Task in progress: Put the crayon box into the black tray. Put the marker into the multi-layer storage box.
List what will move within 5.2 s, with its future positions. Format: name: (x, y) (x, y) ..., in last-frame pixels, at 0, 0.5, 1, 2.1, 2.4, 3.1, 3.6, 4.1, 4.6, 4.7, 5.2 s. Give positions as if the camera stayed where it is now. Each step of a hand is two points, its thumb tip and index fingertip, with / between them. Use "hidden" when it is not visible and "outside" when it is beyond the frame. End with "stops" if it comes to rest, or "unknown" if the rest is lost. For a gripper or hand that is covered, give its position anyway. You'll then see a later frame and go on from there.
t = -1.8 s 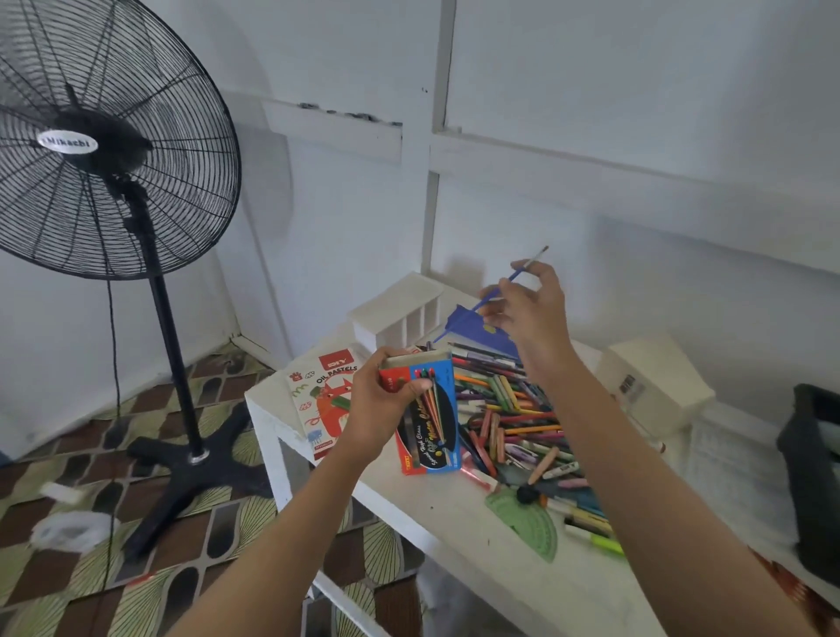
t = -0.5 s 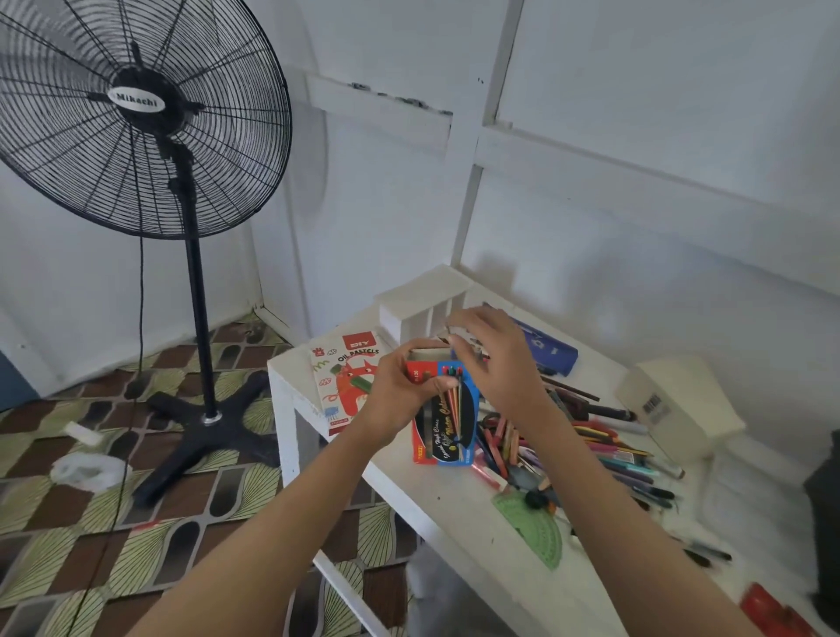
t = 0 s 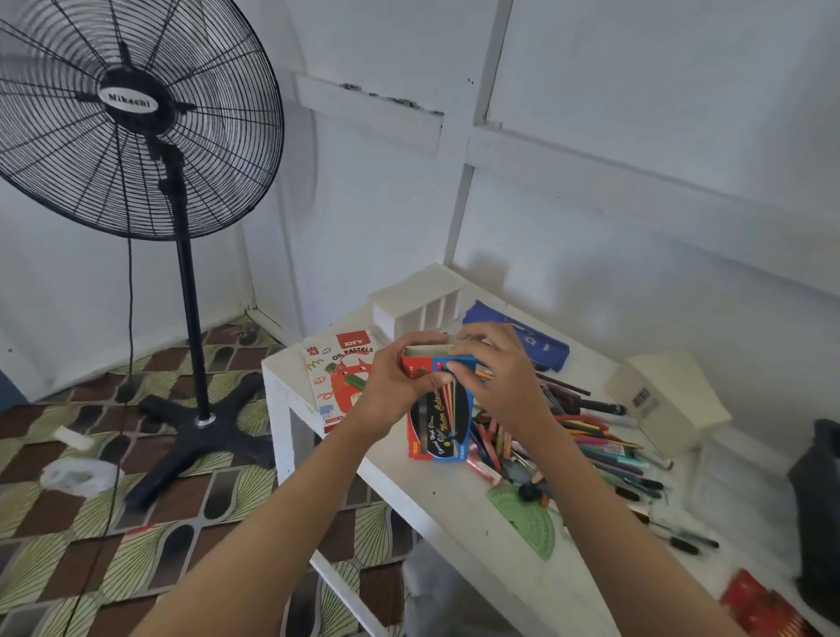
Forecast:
red and blue paintbrush box: (440, 408) (421, 407) (417, 411) (450, 392) (597, 453) outside outside outside hidden hidden hidden
red colored pencil box: (765, 609) (765, 609) (765, 609) (765, 609) (765, 609) (765, 609) outside outside stops
left hand: (451, 371)/(445, 340) (434, 352)/(426, 298) (428, 339)/(433, 336) (440, 338)/(450, 331) (565, 382)/(566, 373) outside outside outside (520, 409)/(533, 394) (485, 375)/(496, 363) (437, 315)/(416, 272)
right hand: (451, 357)/(451, 350) (454, 357)/(448, 337) (447, 350)/(443, 342) (466, 390)/(497, 344) (550, 473)/(619, 416) outside outside outside (631, 497)/(620, 489) (586, 457)/(574, 452) (478, 332)/(470, 332)

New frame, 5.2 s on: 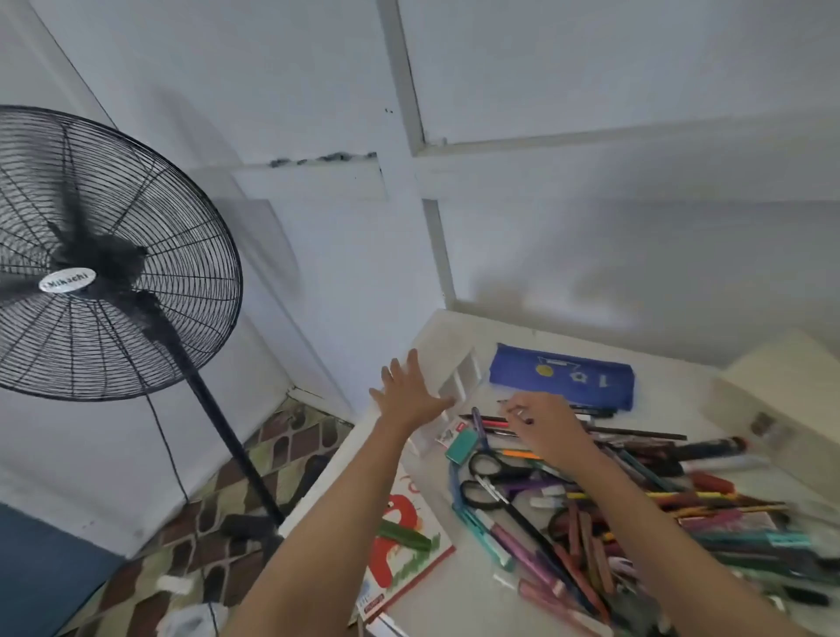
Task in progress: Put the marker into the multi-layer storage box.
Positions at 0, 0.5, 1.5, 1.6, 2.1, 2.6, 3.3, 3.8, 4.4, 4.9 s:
translucent multi-layer storage box: (444, 381) (427, 324) (395, 364) stops
teal marker: (483, 537) (483, 537) (483, 537) (483, 537) (483, 537) (489, 531) (415, 406) (362, 363) (377, 362) hidden
pink marker: (525, 556) (525, 556) (525, 556) (525, 556) (525, 556) (514, 519) (482, 430) (404, 352) (391, 357) hidden
left hand: (453, 397)/(412, 351) (434, 355)/(382, 308) (435, 457)/(401, 420) (456, 474)/(455, 444) (481, 541)/(491, 518) (483, 532)/(491, 522) (425, 421)/(419, 404) (368, 369)/(362, 355) (380, 363)/(379, 353) (373, 358)/(388, 341)
right hand: (508, 411)/(499, 411) (441, 388)/(457, 345) (543, 439)/(525, 431) (579, 451)/(559, 445) (536, 557)/(537, 547) (500, 522)/(520, 515) (484, 421)/(490, 417) (406, 361)/(394, 345) (379, 357)/(372, 349) (376, 358)/(387, 340)

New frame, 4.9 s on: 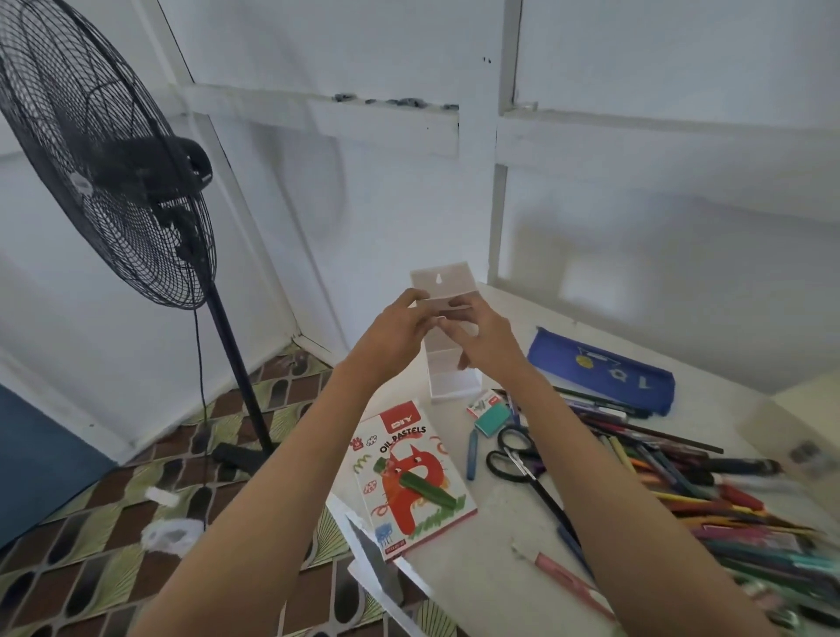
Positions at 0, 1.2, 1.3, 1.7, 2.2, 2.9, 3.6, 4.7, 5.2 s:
purple marker: hidden hidden hidden (611, 415) (607, 419) (606, 401) (495, 296) (453, 311) (452, 317)
pale lilac marker: (610, 411) (610, 411) (610, 411) (610, 411) (639, 418) (652, 401) (541, 308) (465, 310) (463, 314)
left hand: (432, 316)/(449, 302) (557, 416)/(571, 420) (579, 408)/(590, 409) (604, 409)/(604, 394) (601, 420)/(608, 412) (609, 403)/(616, 399) (495, 298)/(495, 292) (434, 342)/(446, 321) (486, 410)/(507, 393)
right hand: (438, 316)/(448, 301) (676, 428)/(656, 426) (691, 424)/(671, 423) (655, 425)/(644, 425) (639, 444)/(651, 429) (652, 396)/(658, 391) (553, 294)/(561, 285) (468, 325)/(459, 306) (582, 408)/(561, 379)

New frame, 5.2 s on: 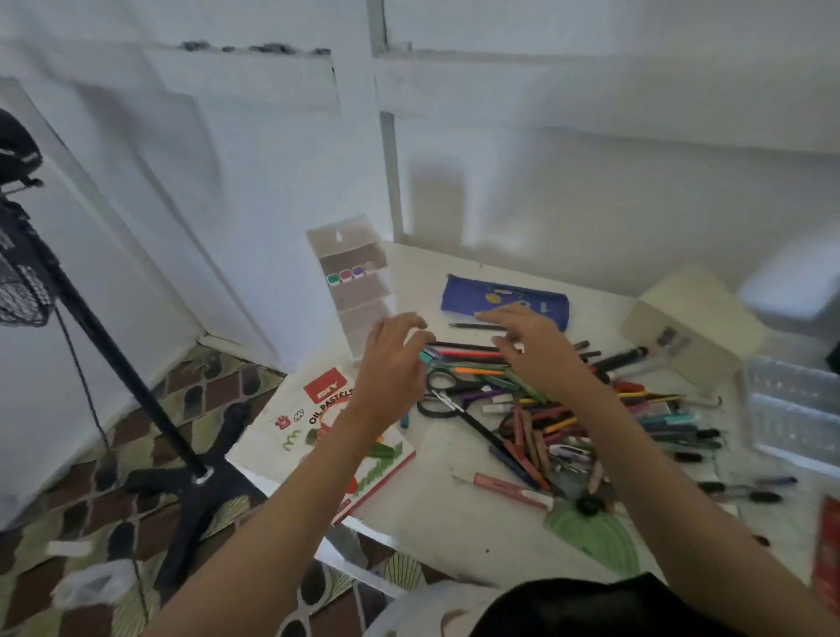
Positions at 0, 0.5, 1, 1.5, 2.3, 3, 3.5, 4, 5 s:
coral marker: (508, 490) (508, 490) (540, 497) (579, 451) (557, 439) (371, 309) (349, 294) (350, 299) (350, 306)
neon yellow marker: hidden (697, 544) (697, 544) (713, 555) (677, 465) (420, 258) (389, 267) stops
left hand: (411, 358)/(428, 338) (542, 494)/(542, 489) (549, 510)/(561, 499) (583, 456)/(592, 447) (583, 436)/(590, 409) (385, 311)/(373, 305) (357, 294)/(346, 280) (349, 331)/(348, 318) (391, 345)/(396, 348)
right hand: (497, 338)/(474, 314) (687, 485)/(663, 466) (750, 587)/(765, 547) (755, 576)/(757, 552) (680, 444)/(679, 423) (436, 276)/(424, 258) (397, 271)/(382, 264) (395, 269)/(371, 253) (425, 307)/(402, 283)

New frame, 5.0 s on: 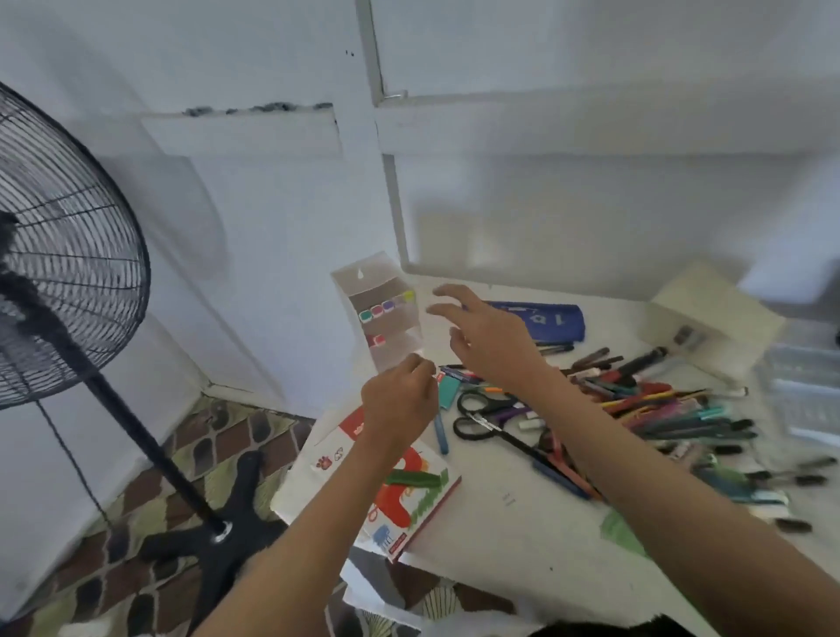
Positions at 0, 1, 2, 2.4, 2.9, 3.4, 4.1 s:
pale yellow marker: hidden hidden (763, 422) (590, 359) (411, 344) (402, 335) hidden
blue marker: hidden hidden outside (691, 395) (475, 333) (413, 323) (400, 334)
left hand: (427, 373)/(431, 375) (756, 524)/(757, 514) (771, 416)/(761, 382) (602, 362)/(597, 348) (416, 345)/(414, 329) (406, 334)/(405, 317) (389, 335)/(385, 324)
right hand: (457, 332)/(431, 312) (803, 498)/(782, 487) outside (694, 386)/(683, 361) (503, 325)/(487, 309) (434, 339)/(416, 321) (399, 331)/(392, 323)

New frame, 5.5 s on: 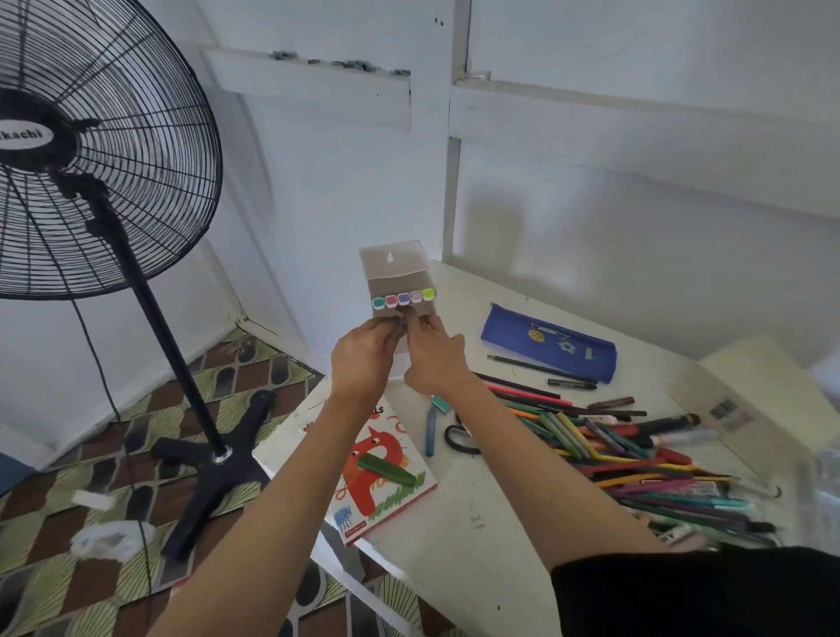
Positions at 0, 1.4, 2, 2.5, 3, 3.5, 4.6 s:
lavender marker: hidden hidden hidden (712, 553) (743, 530) (652, 417) (420, 334)
pale green marker: hidden (717, 561) (733, 581) (747, 586) (775, 552) (710, 474) (437, 329)
left hand: (396, 333)/(399, 329) (711, 495)/(728, 492) (739, 524)/(748, 523) (709, 562)/(721, 557) (771, 525)/(786, 513) (656, 417)/(649, 401) (420, 337)/(423, 320)
right hand: (408, 364)/(402, 302) (737, 551)/(737, 554) (728, 589)/(730, 560) (765, 594)/(764, 577) (800, 552)/(806, 541) (732, 465)/(739, 455) (432, 327)/(419, 306)

